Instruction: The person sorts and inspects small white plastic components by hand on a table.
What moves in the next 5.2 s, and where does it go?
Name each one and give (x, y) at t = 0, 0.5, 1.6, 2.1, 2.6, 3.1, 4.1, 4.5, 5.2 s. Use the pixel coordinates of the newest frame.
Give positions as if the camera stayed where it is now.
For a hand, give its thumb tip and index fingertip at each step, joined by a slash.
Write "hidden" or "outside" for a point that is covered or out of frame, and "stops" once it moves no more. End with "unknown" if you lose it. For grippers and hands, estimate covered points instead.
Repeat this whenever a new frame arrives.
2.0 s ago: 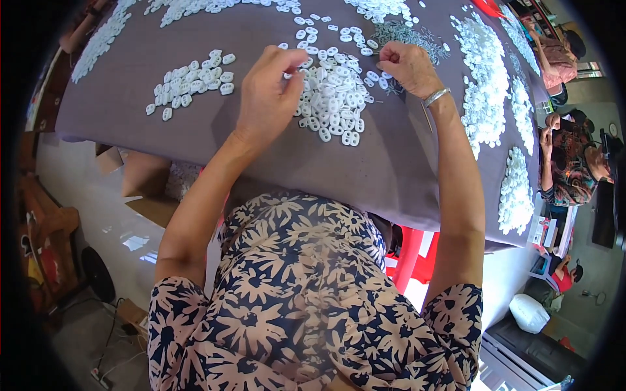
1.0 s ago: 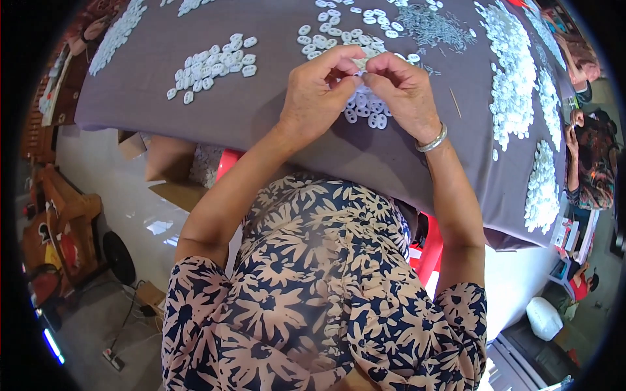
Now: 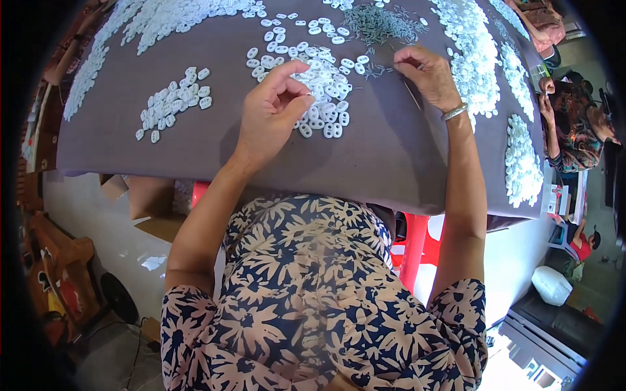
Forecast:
white oval plastic cover piece: hidden hidden hidden hidden hidden hidden (347, 118) (345, 117) (317, 73)
small metal pin: hidden (389, 69) (314, 82) (312, 86) (314, 86) (314, 87) hidden hidden hidden
left hand: (309, 99)/(307, 71) (309, 100)/(307, 71) (309, 98)/(309, 73) (310, 99)/(307, 69) (311, 98)/(306, 68) (311, 98)/(300, 64) (305, 90)/(295, 61) (309, 93)/(300, 67) (315, 96)/(310, 66)
right hand: (398, 65)/(397, 60) (396, 71)/(395, 67) (320, 82)/(316, 80) (318, 83)/(314, 85) (320, 83)/(316, 85) (319, 85)/(315, 85) (357, 107)/(354, 102) (353, 116)/(347, 108) (322, 71)/(317, 69)

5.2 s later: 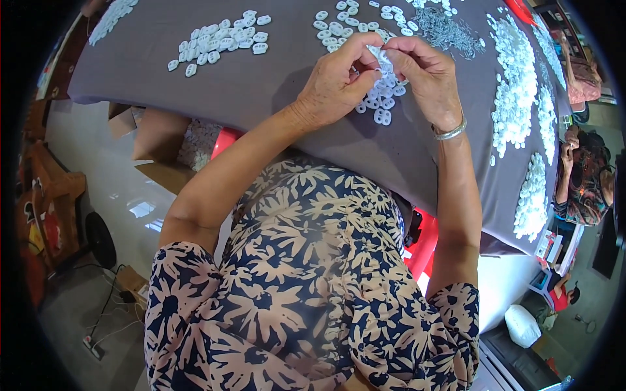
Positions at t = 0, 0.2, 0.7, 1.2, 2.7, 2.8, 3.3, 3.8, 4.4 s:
white oval plastic piece: (378, 71) (378, 73) (378, 73) (375, 69) (383, 75) (384, 76) (380, 90) hidden hidden
white oval plastic cover piece: (384, 55) (385, 56) (380, 60) (375, 61) (385, 72) (385, 75) (381, 91) hidden hidden
left hand: (376, 76)/(379, 46) (375, 77)/(380, 45) (374, 79)/(381, 46) (373, 74)/(375, 42) (379, 71)/(386, 46) (378, 72)/(388, 48) (376, 83)/(394, 64) (373, 76)/(397, 51) (240, 15)/(240, 8)
right hand: (390, 54)/(384, 51) (392, 54)/(386, 50) (388, 60)/(381, 52) (385, 62)/(381, 53) (370, 84)/(382, 64) (368, 85)/(384, 70) (367, 94)/(385, 90) (361, 87)/(376, 83) (458, 56)/(457, 53)

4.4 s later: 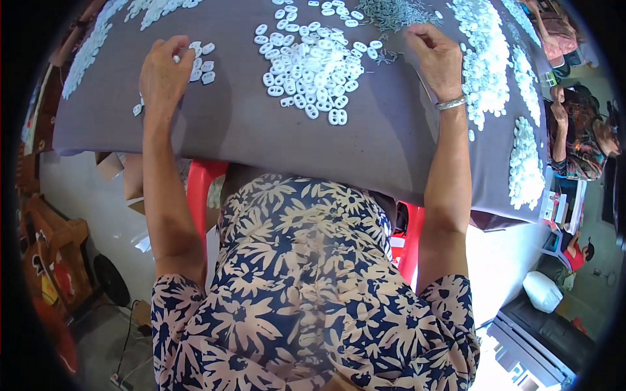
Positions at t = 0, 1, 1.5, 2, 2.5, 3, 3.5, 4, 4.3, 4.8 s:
white oval plastic piece: hidden (341, 101) (327, 102) (334, 73) (329, 71) (326, 69) (322, 70) (320, 71) (326, 73) (333, 77)
small metal pin: hidden hidden hidden hidden hidden hidden hidden (371, 68) (368, 66) (333, 66)
left hand: (187, 48)/(186, 40) (280, 41)/(281, 69) (286, 45)/(275, 65) (327, 79)/(331, 46) (320, 71)/(314, 49) (322, 73)/(319, 50) (315, 74)/(319, 52) (319, 73)/(316, 51) (326, 77)/(323, 53) (328, 80)/(325, 56)
right hand: (413, 34)/(412, 32) (347, 94)/(346, 91) (334, 94)/(340, 89) (337, 70)/(337, 69) (340, 64)/(335, 65) (335, 72)/(332, 77) (332, 76)/(329, 78) (380, 65)/(377, 60) (376, 63)/(377, 61) (341, 61)/(334, 62)

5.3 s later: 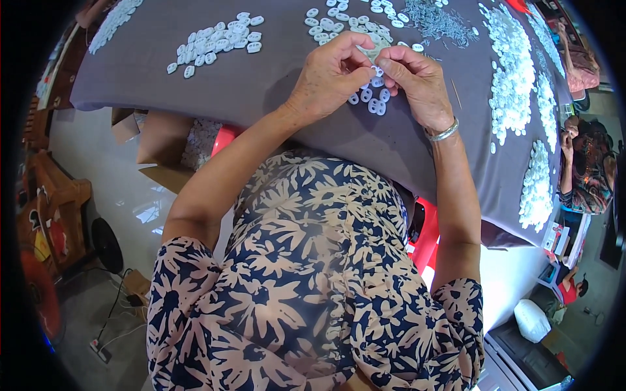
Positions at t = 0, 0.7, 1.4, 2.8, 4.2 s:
white oval plastic piece: (378, 71) (369, 66) (374, 60) (364, 57) (371, 65)
left hand: (373, 72)/(373, 50) (366, 66)/(361, 46) (368, 63)/(362, 43) (360, 58)/(360, 37) (369, 68)/(370, 51)
right hand: (383, 61)/(377, 59) (375, 60)/(371, 62) (380, 66)/(373, 64) (380, 108)/(385, 95) (410, 98)/(409, 90)

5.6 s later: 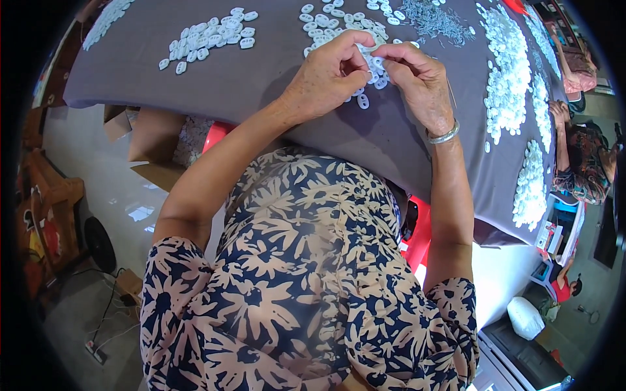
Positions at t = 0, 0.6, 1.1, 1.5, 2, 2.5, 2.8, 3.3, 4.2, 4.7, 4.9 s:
white oval plastic piece: (370, 73) (370, 70) (378, 73) (377, 75) (375, 85) hidden hidden hidden hidden hidden hidden
white oval plastic cover piece: (378, 62) (372, 67) (381, 72) (379, 73) (376, 86) hidden hidden hidden hidden hidden hidden
left hand: (367, 76)/(373, 49) (365, 74)/(369, 48) (373, 73)/(379, 53) (374, 71)/(377, 51) (373, 81)/(385, 66) (352, 48)/(361, 40) (244, 16)/(247, 9) (302, 23)/(304, 13) (313, 27)/(314, 26) stops
right hand: (388, 62)/(376, 54) (378, 71)/(370, 60) (376, 82)/(374, 64) (370, 85)/(373, 63) (362, 89)/(378, 86) (381, 71)/(393, 70) (433, 51)/(433, 47) (412, 44)/(411, 39) (422, 74)/(425, 76) (434, 67)/(434, 67) (436, 65)/(434, 62)

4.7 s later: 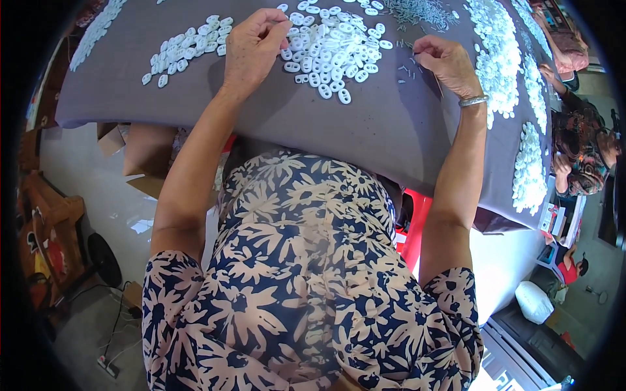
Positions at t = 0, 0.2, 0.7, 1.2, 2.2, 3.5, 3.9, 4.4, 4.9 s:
white oval plastic piece: hidden hidden hidden (370, 54) (345, 52) (343, 63) (348, 58) stops
small metal pin: hidden hidden hidden hidden hidden (412, 68) (415, 55) (347, 48) (345, 52)
right hand: (418, 54)/(419, 54) (420, 52)/(418, 49) (364, 54)/(359, 44) (379, 54)/(377, 47) (357, 54)/(351, 48) (421, 65)/(424, 62) (419, 50)/(416, 52) (356, 43)/(349, 43) (352, 48)/(345, 48)

